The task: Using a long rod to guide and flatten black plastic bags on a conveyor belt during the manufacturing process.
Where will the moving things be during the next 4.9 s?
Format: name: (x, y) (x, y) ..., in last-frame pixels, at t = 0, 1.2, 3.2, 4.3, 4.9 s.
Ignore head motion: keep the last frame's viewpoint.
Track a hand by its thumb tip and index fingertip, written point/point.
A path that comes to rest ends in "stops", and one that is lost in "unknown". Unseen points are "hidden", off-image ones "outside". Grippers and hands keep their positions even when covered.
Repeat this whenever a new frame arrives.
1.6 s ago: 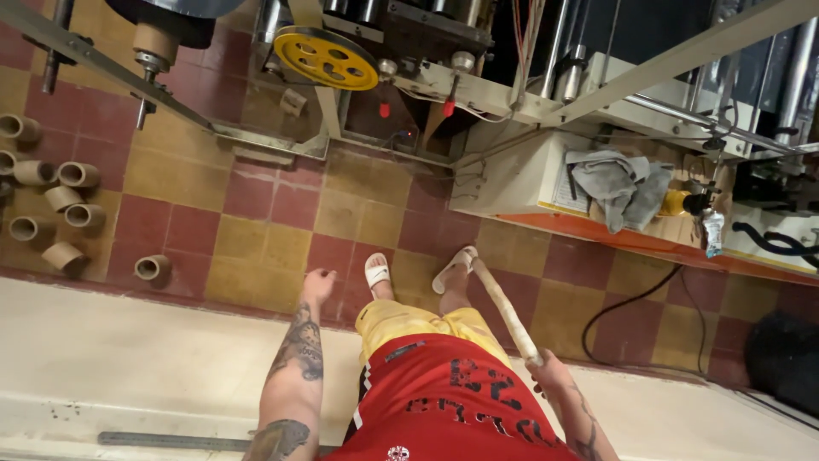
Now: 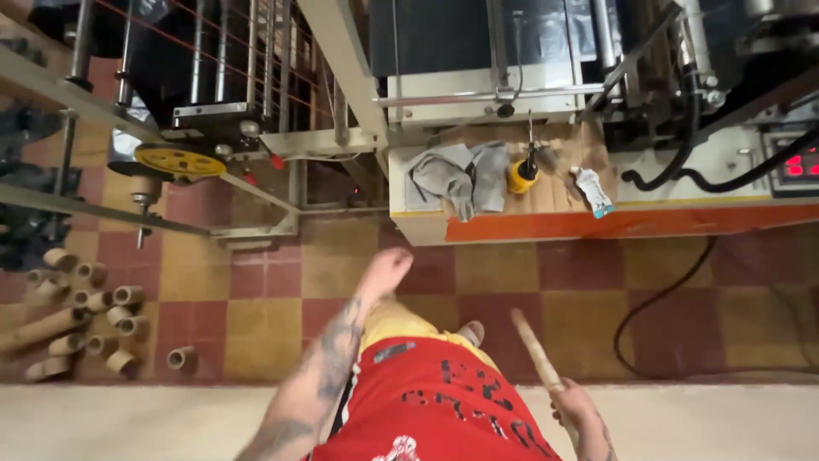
long off-white wrapped rod: (541, 362) (392, 315) (426, 317) (659, 339) outside
left hand: (409, 257)/(409, 260) (662, 47)/(673, 43) outside (557, 205)/(551, 187) outside
right hand: (554, 386)/(552, 380) (362, 319)/(362, 335) (395, 326)/(396, 342) (638, 364)/(635, 363) outside

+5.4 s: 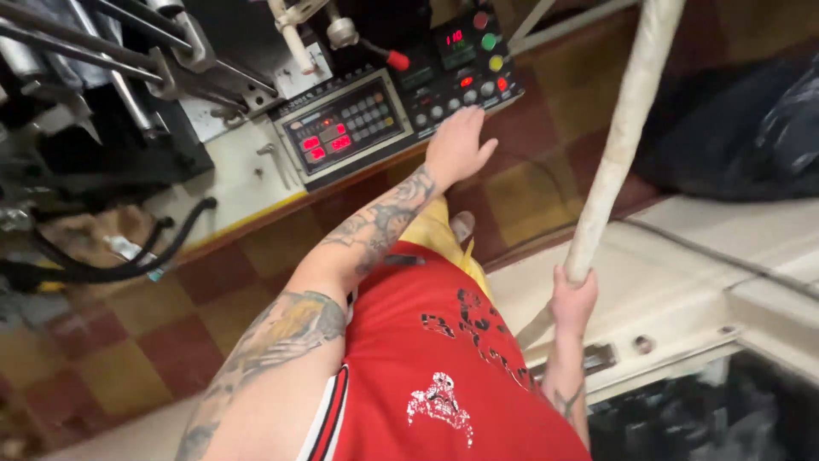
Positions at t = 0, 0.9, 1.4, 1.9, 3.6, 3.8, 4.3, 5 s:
long off-white wrapped rod: (612, 173) outside outside outside outside outside outside outside
left hand: (492, 138)/(479, 109) (540, 59)/(520, 58) (549, 32)/(508, 49) (545, 31)/(506, 55) outside outside outside (572, 179)/(574, 191)
right hand: (555, 263)/(583, 262) outside outside outside outside outside outside outside

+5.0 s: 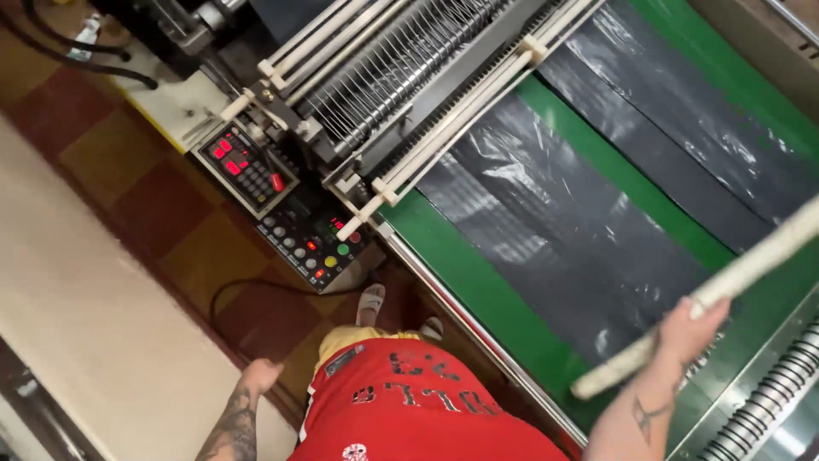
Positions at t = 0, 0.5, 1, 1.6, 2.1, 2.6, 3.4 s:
long off-white wrapped rod: (729, 282) (605, 137) (587, 160) (710, 336) (621, 142) (574, 140) (754, 306)
left hand: (283, 361)/(278, 372) (307, 351)/(299, 360) (282, 370)/(283, 379) (281, 369)/(278, 375) (286, 366)/(285, 373) (288, 389)/(286, 396) (288, 364)/(280, 365)
right hand: (688, 308)/(725, 307) (570, 204)/(607, 177) (564, 204)/(593, 190) (701, 335)/(739, 334) (588, 209)/(623, 183) (555, 200)/(583, 180) (708, 325)/(745, 325)

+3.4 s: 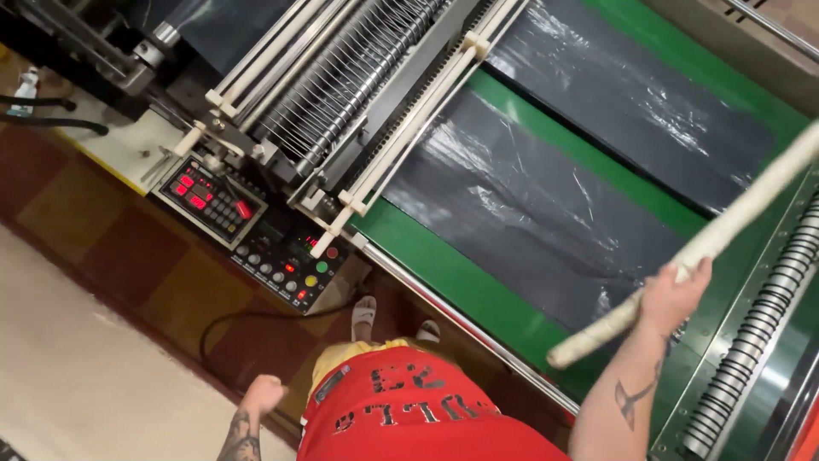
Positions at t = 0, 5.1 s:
long off-white wrapped rod: (710, 241) (704, 264)
right hand: (673, 268)/(706, 260) (657, 284)/(696, 284)

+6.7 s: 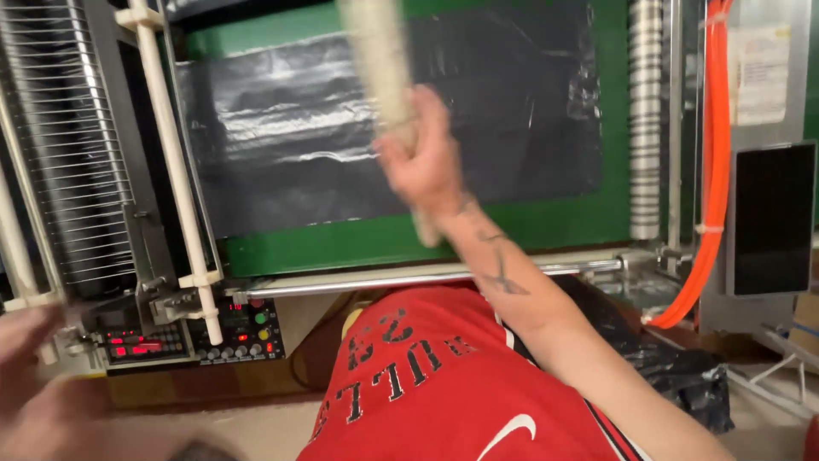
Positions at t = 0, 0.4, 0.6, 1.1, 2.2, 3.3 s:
long off-white wrapped rod: (388, 83) (124, 248) (136, 257) (412, 93) (155, 170) (394, 116)
left hand: (82, 376)/(38, 312) (146, 225)/(88, 213) (166, 248)/(125, 237) (429, 90)/(406, 55) (263, 264)/(220, 262) (371, 210)/(353, 171)
right hand: (380, 144)/(420, 90) (443, 238)/(448, 223) (495, 253)/(510, 262) (488, 253)/(507, 262) (487, 257)/(503, 258) (489, 248)/(508, 260)

